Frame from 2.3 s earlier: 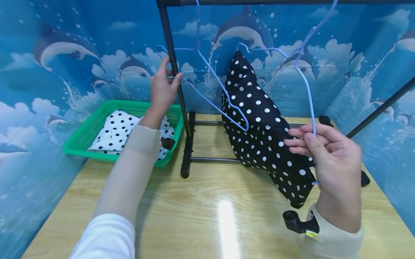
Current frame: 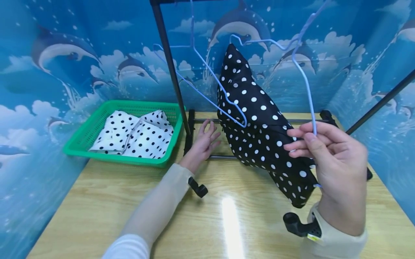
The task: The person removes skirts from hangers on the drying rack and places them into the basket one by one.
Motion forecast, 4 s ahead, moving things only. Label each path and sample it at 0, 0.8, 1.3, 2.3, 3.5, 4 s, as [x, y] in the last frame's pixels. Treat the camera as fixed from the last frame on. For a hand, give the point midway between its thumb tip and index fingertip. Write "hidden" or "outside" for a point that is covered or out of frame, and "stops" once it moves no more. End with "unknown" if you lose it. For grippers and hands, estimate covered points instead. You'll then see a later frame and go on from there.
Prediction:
black polka-dot skirt: [263, 127] [262, 128] [261, 128] [256, 128] [254, 130] [254, 131]
left hand: [211, 121] [215, 122] [219, 123] [209, 120] [195, 115] [200, 116]

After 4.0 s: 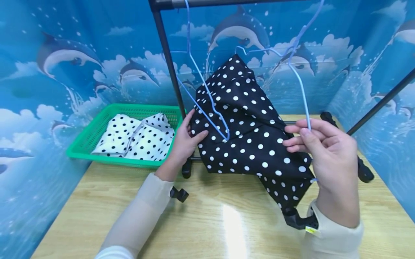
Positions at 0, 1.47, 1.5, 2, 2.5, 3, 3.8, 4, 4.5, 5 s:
black polka-dot skirt: [250, 131] [248, 133] [249, 133] [246, 133] [246, 135] [241, 137] [237, 139] [237, 139] [243, 141] [237, 142]
light blue wire hanger: [289, 80] [285, 81] [285, 81] [282, 82] [282, 83] [278, 85] [276, 85] [275, 86] [272, 88] [271, 88]
right hand: [299, 124] [296, 125] [296, 125] [294, 124] [294, 125] [291, 125] [290, 125] stops

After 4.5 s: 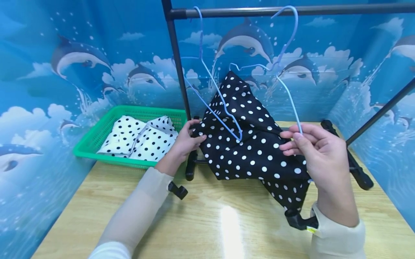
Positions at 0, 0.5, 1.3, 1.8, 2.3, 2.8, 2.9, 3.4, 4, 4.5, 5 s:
black polka-dot skirt: [252, 140] [249, 142] [247, 138] [246, 140] [246, 139] [245, 134] [244, 134] [242, 139] [240, 139] [239, 139] [242, 141]
light blue wire hanger: [278, 93] [277, 93] [283, 92] [282, 95] [287, 94] [294, 92] [295, 92] [289, 100] [283, 101] [287, 102] [290, 101]
left hand: [203, 128] [206, 129] [204, 129] [202, 131] [200, 130] [196, 123] [197, 123] [196, 121] [195, 118] [194, 123] [196, 124]
right hand: [292, 128] [291, 128] [294, 128] [295, 129] [301, 130] [306, 129] [306, 130] [299, 135] [292, 132] [297, 132] [298, 130]

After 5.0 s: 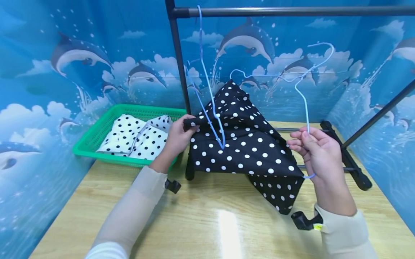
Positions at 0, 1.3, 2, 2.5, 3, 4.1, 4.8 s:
black polka-dot skirt: [243, 141] [241, 142] [234, 135] [232, 137] [235, 138] [233, 138] [228, 134]
left hand: [197, 123] [195, 129] [186, 122] [184, 129] [187, 137] [181, 134] [170, 127]
right hand: [300, 130] [299, 129] [301, 131] [300, 130] [301, 129] [302, 130] [307, 134]

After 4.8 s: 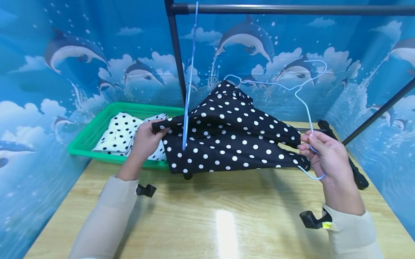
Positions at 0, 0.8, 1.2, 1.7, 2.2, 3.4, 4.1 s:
black polka-dot skirt: [227, 133] [227, 135] [225, 134] [224, 134] [218, 133] [197, 133] [164, 143]
left hand: [168, 126] [166, 134] [165, 133] [162, 132] [151, 124] [125, 112] [112, 106]

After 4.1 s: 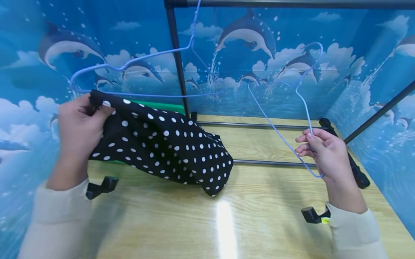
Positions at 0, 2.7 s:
light blue wire hanger: [294, 104] [275, 76]
right hand: [304, 133] [281, 107]

